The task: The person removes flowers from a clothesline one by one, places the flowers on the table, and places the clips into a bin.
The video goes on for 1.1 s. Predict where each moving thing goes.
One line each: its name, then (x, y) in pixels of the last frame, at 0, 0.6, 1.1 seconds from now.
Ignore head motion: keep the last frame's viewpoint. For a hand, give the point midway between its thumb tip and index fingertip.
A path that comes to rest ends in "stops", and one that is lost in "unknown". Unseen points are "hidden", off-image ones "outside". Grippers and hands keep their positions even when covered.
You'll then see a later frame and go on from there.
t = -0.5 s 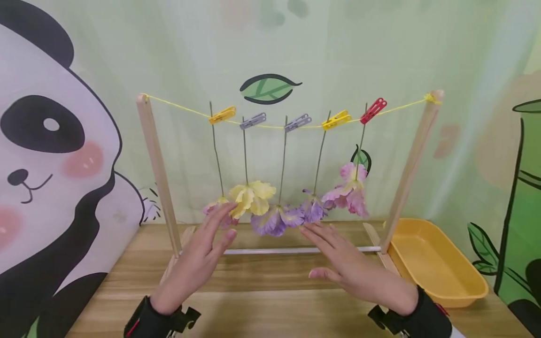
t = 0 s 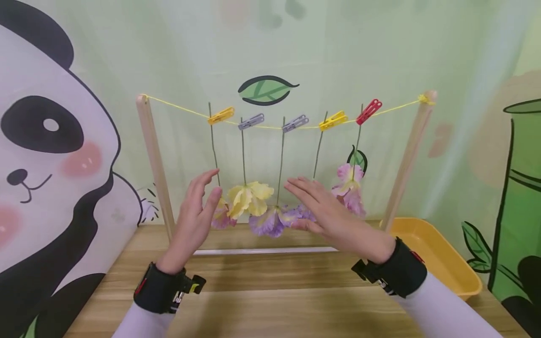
left hand: (221, 179) (216, 163) (217, 154)
right hand: (285, 203) (269, 164) (253, 132)

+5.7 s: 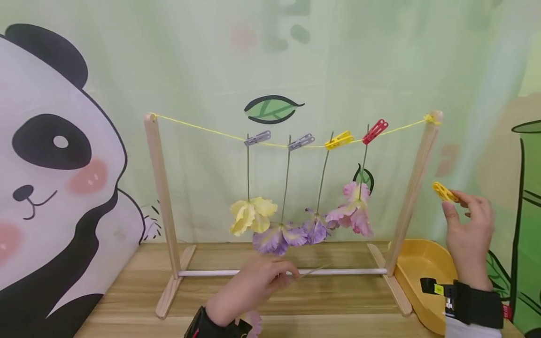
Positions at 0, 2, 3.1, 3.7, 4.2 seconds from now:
pink flower with green stem: (252, 324) (222, 328) stops
yellow clothespin: (445, 192) (421, 283) hidden hidden hidden
left hand: (290, 272) (300, 293) (279, 232) (251, 196) unknown
right hand: (430, 194) (405, 244) (322, 236) (301, 186) unknown

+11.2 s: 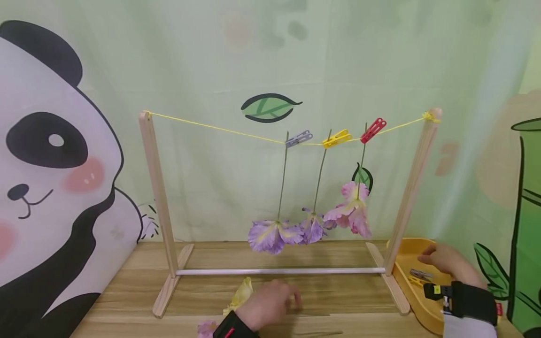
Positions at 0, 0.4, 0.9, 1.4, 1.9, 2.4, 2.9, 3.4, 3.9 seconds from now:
left hand: (289, 293) (294, 281) (300, 257) (291, 239) (283, 218) (279, 196) (277, 180) (281, 179) (283, 180)

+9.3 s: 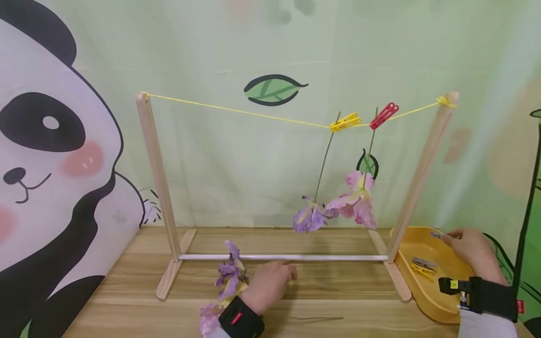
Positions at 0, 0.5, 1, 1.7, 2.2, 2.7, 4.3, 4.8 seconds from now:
small purple flower with green stem: (310, 217) (310, 217) (310, 217) (310, 217) (310, 217) (310, 217) (304, 223) (299, 225)
gray clothespin: (438, 235) (432, 249) (425, 265) stops
yellow clothespin: (346, 123) (346, 123) (346, 123) (346, 123) (346, 123) (345, 124) hidden (353, 110)
left hand: (284, 270) (284, 273) (288, 265) (297, 236) (300, 200) (305, 168) (314, 162) (308, 163)

